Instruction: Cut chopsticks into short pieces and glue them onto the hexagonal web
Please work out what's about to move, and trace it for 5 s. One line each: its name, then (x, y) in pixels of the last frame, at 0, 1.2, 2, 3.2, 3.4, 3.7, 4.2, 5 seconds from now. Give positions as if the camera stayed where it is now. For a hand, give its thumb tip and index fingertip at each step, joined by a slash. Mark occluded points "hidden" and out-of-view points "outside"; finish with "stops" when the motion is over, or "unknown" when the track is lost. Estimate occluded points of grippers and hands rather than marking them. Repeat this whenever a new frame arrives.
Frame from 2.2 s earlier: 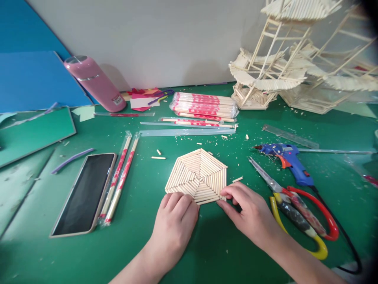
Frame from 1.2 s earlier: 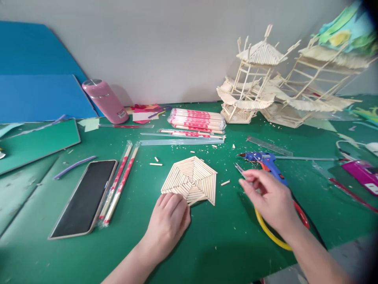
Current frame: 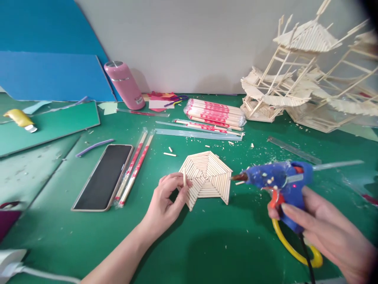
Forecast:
blue hot glue gun: (285, 181) (243, 208) (242, 210) (243, 208) (242, 210) (244, 209) (248, 210) (258, 213)
right hand: (285, 205)/(275, 200) (245, 230)/(238, 214) (244, 231)/(237, 215) (243, 229)/(239, 212) (242, 228)/(236, 213) (245, 229)/(240, 212) (247, 232)/(244, 216) (257, 235)/(253, 219)

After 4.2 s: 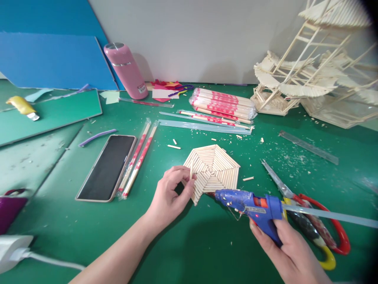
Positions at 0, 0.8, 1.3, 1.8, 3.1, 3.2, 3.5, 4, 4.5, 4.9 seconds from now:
blue hot glue gun: (256, 207) (267, 211) (274, 212) (281, 215) (286, 216) (286, 216) (286, 216) (287, 216) (318, 161) (300, 158)
short cut chopstick piece: (191, 172) (191, 171) (191, 170) (191, 171) (191, 170) (191, 170) (191, 170) (191, 171) (192, 172) (212, 189)
left hand: (194, 181)/(196, 185) (194, 181)/(195, 187) (193, 182)/(193, 186) (194, 181)/(194, 186) (193, 181)/(194, 185) (193, 182)/(194, 185) (193, 182)/(194, 186) (194, 181)/(194, 186) (193, 181)/(195, 185) (200, 194)/(205, 194)
right hand: (255, 229)/(251, 213) (265, 233)/(261, 217) (271, 236)/(266, 219) (273, 238)/(272, 215) (279, 238)/(277, 218) (278, 238)/(276, 217) (278, 236)/(275, 217) (278, 236)/(275, 218) (321, 177)/(314, 172) (306, 175)/(304, 163)

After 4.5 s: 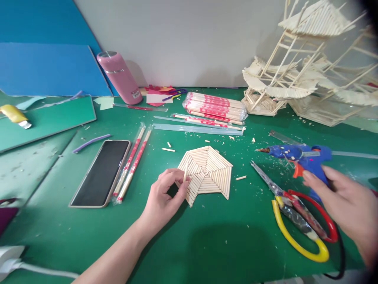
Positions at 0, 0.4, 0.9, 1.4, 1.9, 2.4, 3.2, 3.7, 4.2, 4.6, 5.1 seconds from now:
blue hot glue gun: (305, 159) (291, 158) stops
short cut chopstick piece: (185, 174) (205, 190) (211, 202) (210, 198) (209, 196) stops
left hand: (187, 183)/(188, 186) (194, 195)/(198, 195) (200, 206)/(205, 210) (199, 201)/(198, 192) (199, 195)/(196, 193) stops
right hand: (307, 174)/(302, 169) (292, 172)/(290, 161) (226, 203)/(220, 203) (225, 199)/(220, 199) (224, 197)/(218, 198) (223, 196)/(216, 196) (226, 194)/(221, 188) stops

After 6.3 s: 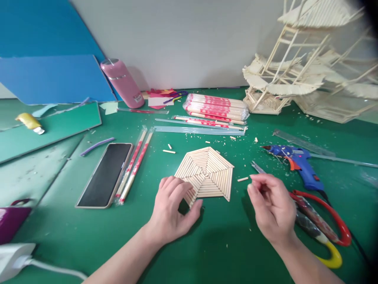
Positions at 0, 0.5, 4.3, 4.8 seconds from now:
clear and red chopstick wrapper: (136, 167) (136, 167) (156, 176) (140, 169)
wooden chopstick: hidden hidden (320, 229) (250, 208)
wooden chopstick: hidden hidden (319, 237) (249, 212)
left hand: (197, 199)/(195, 192) (173, 185)/(177, 181) (153, 184)/(155, 189) (233, 232)/(235, 246)
right hand: (250, 190)/(250, 180) (295, 198)/(298, 199) outside (285, 179)/(263, 181)

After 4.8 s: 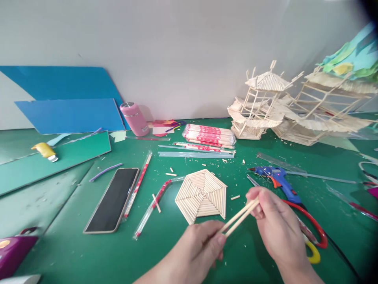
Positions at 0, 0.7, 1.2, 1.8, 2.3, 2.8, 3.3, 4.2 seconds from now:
wooden chopstick: (236, 216) (166, 184) (159, 202) stops
wooden chopstick: (238, 222) (240, 232) (243, 231) (242, 204) (231, 203) (226, 210) (238, 200) (233, 225)
left hand: (227, 238)/(230, 253) (165, 193)/(161, 204) (192, 211)/(195, 213) (213, 235)/(210, 258) (211, 241)/(215, 258) (195, 211)/(197, 221) (197, 223)/(202, 225) (192, 232)/(197, 238)
right hand: (260, 194)/(247, 197) (254, 193)/(245, 202) (253, 194)/(245, 205) (260, 186)/(250, 190) (230, 200)/(222, 206) (225, 206)/(216, 215) (236, 199)/(231, 199) (229, 231)/(221, 225)

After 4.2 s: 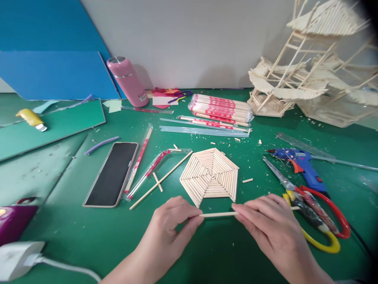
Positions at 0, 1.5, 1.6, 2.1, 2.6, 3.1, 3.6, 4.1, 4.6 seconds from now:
wooden chopstick: (248, 212) (247, 205) (247, 205) (246, 203) (246, 202) (244, 196) stops
left hand: (200, 216)/(205, 223) (197, 198)/(206, 191) (198, 201)/(206, 192) (203, 201)/(206, 192) (204, 198)/(206, 193) (204, 196)/(206, 194) (204, 196)/(206, 194) (203, 200)/(206, 195) (204, 196)/(206, 194)
right hand: (240, 216)/(232, 209) (240, 208)/(234, 205) (240, 207)/(234, 204) (238, 205)/(232, 203) (238, 203)/(232, 201) (237, 197)/(232, 199) stops

